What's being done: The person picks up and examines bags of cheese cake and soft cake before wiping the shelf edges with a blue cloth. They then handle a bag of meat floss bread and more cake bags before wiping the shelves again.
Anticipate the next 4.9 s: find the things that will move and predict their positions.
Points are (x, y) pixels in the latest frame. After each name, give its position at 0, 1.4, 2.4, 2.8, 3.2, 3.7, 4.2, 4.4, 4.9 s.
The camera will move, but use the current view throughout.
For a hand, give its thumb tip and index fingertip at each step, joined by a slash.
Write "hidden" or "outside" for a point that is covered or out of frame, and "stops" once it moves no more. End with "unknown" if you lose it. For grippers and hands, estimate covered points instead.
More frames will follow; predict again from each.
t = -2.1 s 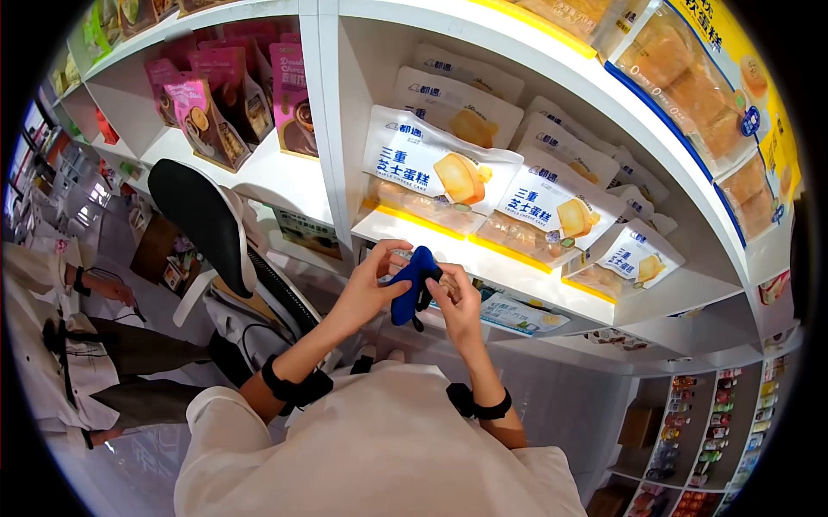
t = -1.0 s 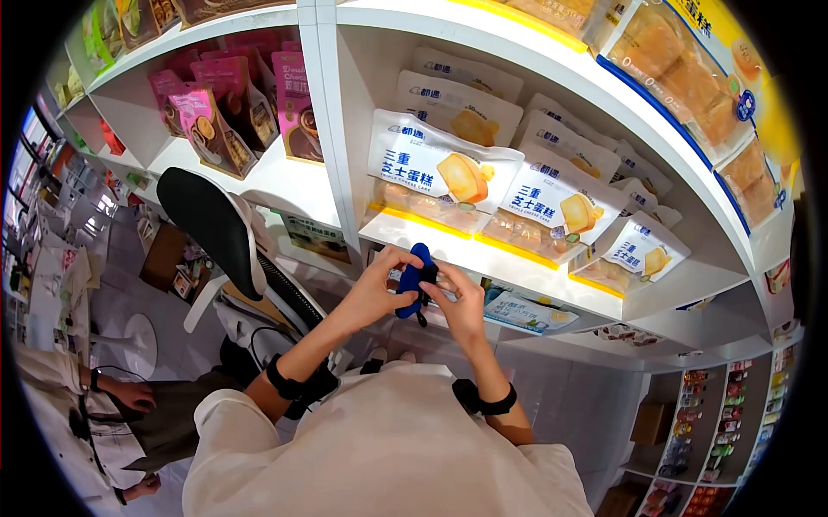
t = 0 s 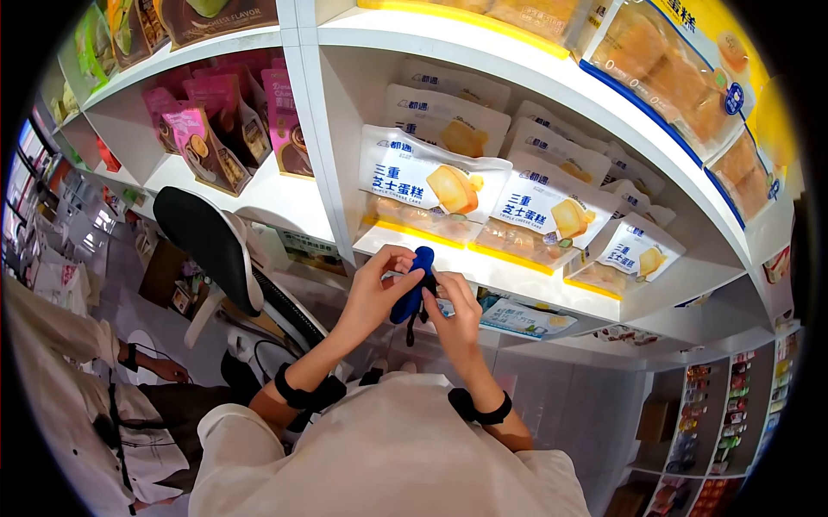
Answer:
blue cloth: (414, 284) (428, 255) (423, 249) (424, 250) (425, 251) (462, 266) (517, 281) (524, 281) (524, 280)
left hand: (418, 282)/(412, 258) (410, 278)/(418, 249) (410, 266)/(415, 248) (410, 267)/(415, 248) (415, 268)/(418, 250) (451, 284)/(455, 267) (504, 297)/(511, 280) (508, 299)/(520, 282) (509, 298)/(521, 280)
right hand: (424, 293)/(432, 273) (435, 275)/(446, 249) (425, 274)/(424, 246) (425, 272)/(427, 247) (430, 272)/(431, 250) (465, 287)/(467, 265) (515, 299)/(520, 280) (526, 297)/(529, 280) (521, 301)/(529, 280)

